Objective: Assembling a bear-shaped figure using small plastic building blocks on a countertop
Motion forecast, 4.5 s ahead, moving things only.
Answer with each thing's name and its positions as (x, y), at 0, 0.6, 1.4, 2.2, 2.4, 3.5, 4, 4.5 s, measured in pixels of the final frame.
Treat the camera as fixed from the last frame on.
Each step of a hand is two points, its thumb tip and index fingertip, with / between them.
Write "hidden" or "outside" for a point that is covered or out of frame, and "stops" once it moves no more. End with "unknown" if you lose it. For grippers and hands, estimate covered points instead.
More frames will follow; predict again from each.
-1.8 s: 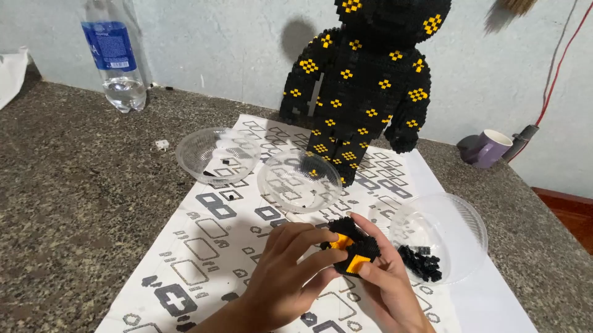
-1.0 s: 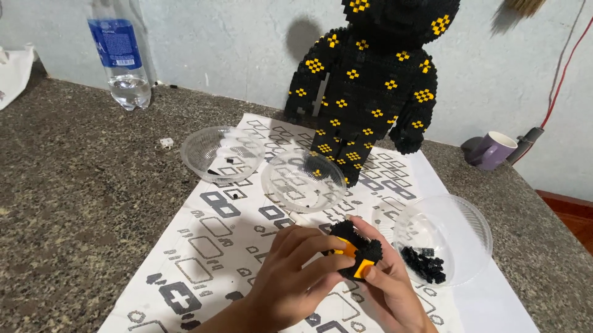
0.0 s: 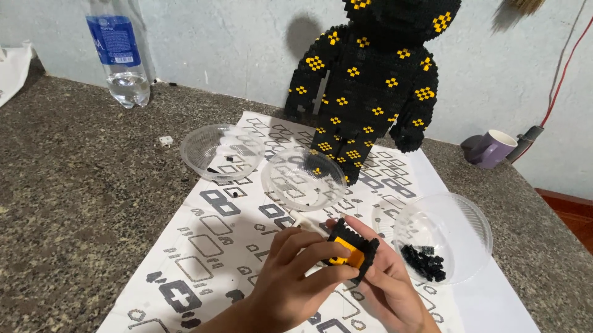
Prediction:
black and yellow block assembly: (351, 250) (349, 250) (349, 246) (342, 242) (342, 242) (341, 242) (341, 249) (343, 252)
left hand: (344, 264)/(350, 271) (342, 263)/(350, 276) (329, 253)/(342, 231) (305, 221)/(312, 206) (308, 224)/(316, 211) (315, 241)/(324, 224) (316, 250)/(339, 225) (316, 253)/(340, 231)
right hand: (364, 267)/(346, 218) (364, 261)/(343, 220) (354, 254)/(358, 216) (348, 251)/(352, 215) (348, 250)/(352, 216) (343, 254)/(350, 218) (342, 255)/(343, 223) (338, 257)/(337, 224)

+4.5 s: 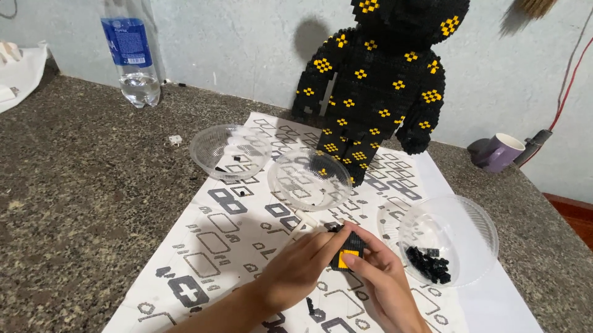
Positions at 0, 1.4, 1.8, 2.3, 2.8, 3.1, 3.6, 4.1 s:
black and yellow block assembly: (348, 252) (343, 260) (350, 259) (350, 259) (355, 265) (356, 263) (369, 257) (369, 257)
left hand: (322, 252)/(347, 230) (335, 249)/(343, 237) (338, 260)/(348, 247) (338, 258)/(345, 243) (347, 266)/(353, 261) (346, 267)/(353, 258) (354, 276)/(357, 261) (348, 265)/(352, 250)
right hand: (344, 256)/(343, 224) (346, 253)/(332, 229) (349, 257)/(337, 237) (351, 256)/(333, 235) (356, 264)/(343, 240) (359, 265)/(348, 234) (364, 275)/(369, 228) (354, 278)/(387, 228)

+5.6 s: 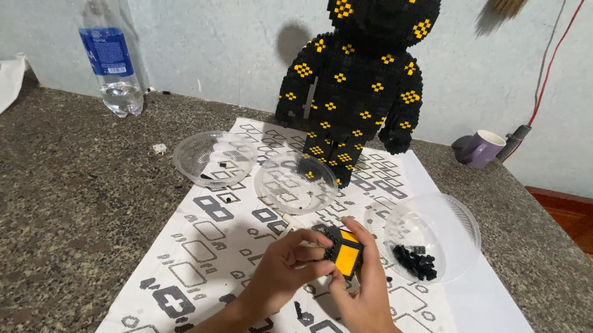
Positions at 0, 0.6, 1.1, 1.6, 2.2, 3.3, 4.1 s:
black and yellow block assembly: (345, 252) (343, 254) (345, 257) (345, 259) (347, 262) (346, 268) (350, 270)
left hand: (330, 264)/(329, 249) (329, 267)/(324, 246) (331, 271)/(327, 249) (330, 271)/(327, 248) (331, 276)/(329, 254) (334, 282)/(331, 262) (336, 286)/(335, 264)
right hand: (337, 271)/(344, 222) (336, 264)/(338, 238) (339, 264)/(342, 241) (341, 261)/(339, 243) (341, 263)/(340, 246) (353, 265)/(347, 256) (352, 268)/(351, 263)

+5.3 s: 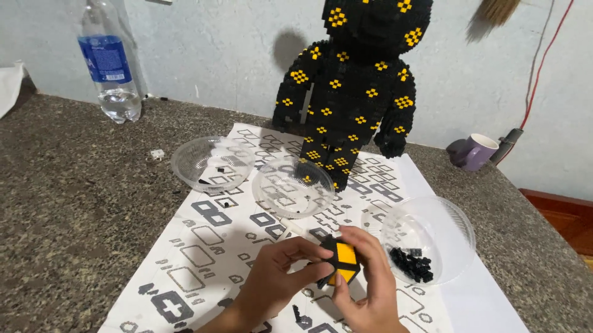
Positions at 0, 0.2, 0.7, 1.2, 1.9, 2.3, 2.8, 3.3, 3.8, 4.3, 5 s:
black and yellow block assembly: (342, 261) (341, 263) (339, 261) (334, 257) (346, 241) (347, 239) (323, 255) (321, 256) (325, 256) (307, 260) (301, 271)
black U-shaped block piece: hidden hidden hidden hidden (287, 244) (307, 260) (297, 261) stops
left hand: (329, 268)/(327, 257) (329, 264)/(326, 260) (327, 262)/(330, 253) (320, 255)/(323, 248) (292, 246)/(303, 238) (303, 270)/(316, 273) (313, 246)/(315, 235) (323, 272)/(325, 238) (324, 272)/(325, 239) (304, 240)/(317, 237) (314, 239)/(320, 261)
right hand: (336, 274)/(341, 237) (337, 274)/(334, 241) (330, 278)/(338, 237) (324, 276)/(335, 237) (342, 262)/(356, 225) (358, 253)/(358, 221) (336, 274)/(332, 231) (326, 267)/(324, 248) (335, 262)/(329, 248) (328, 261)/(320, 242) (312, 287)/(309, 250)

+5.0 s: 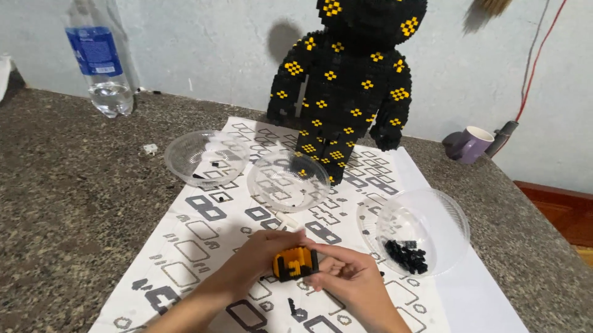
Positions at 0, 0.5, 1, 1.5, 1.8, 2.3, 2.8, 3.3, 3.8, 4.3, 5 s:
black and yellow block assembly: (295, 263) (316, 243) (335, 268) (327, 271) (327, 271) (324, 268) (317, 263) (315, 256) (321, 248) stops
tiny black brick: (221, 198) (221, 198) (221, 198) (221, 198) hidden hidden hidden hidden hidden (322, 247) hidden
left hand: (307, 230)/(314, 252) (320, 259)/(322, 232) (322, 285)/(337, 277) (268, 214)/(277, 205) (222, 201)/(229, 205) (237, 198)/(243, 196) (308, 247)/(308, 241) (324, 260)/(326, 255) (319, 258)/(321, 253) (317, 261)/(319, 256) (322, 261)/(319, 266)
right hand: (305, 278)/(302, 242) (328, 260)/(325, 230) (405, 245)/(406, 240) (404, 255)/(396, 239) (380, 245)/(375, 240) (337, 284)/(328, 272) (331, 269)/(324, 253) (326, 268)/(325, 243) (326, 262)/(322, 239) (324, 268)/(325, 245) (321, 268)/(319, 242)

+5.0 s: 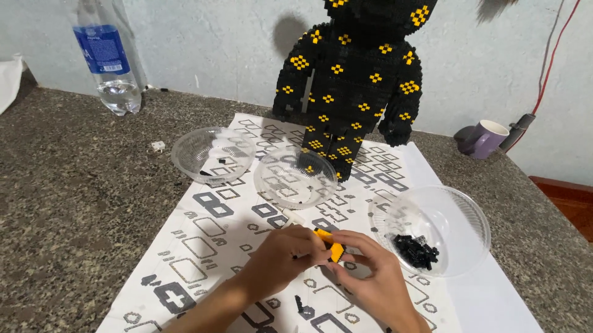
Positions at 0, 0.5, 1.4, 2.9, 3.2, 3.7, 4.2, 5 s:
black and yellow block assembly: (329, 246) (322, 241) (328, 247) (332, 247) (331, 249) (329, 248) (327, 247) (353, 232)
small white plastic hammer: (293, 219) (290, 221) (284, 223) (338, 253) (333, 245) (334, 243) (322, 228) (315, 213)
left hand: (329, 258)/(326, 263) (309, 235)/(314, 227) (273, 236)/(267, 239) (314, 253)/(331, 247) (312, 246)/(328, 232) (313, 244)/(328, 236) (307, 232)/(319, 226) (303, 220)/(313, 215)
right hand: (328, 265)/(326, 239) (336, 258)/(330, 252) (340, 261)/(338, 251) (336, 263)/(337, 262) (339, 263)/(340, 239) (340, 261)/(335, 238) (341, 265)/(340, 240) (342, 245)/(358, 225)

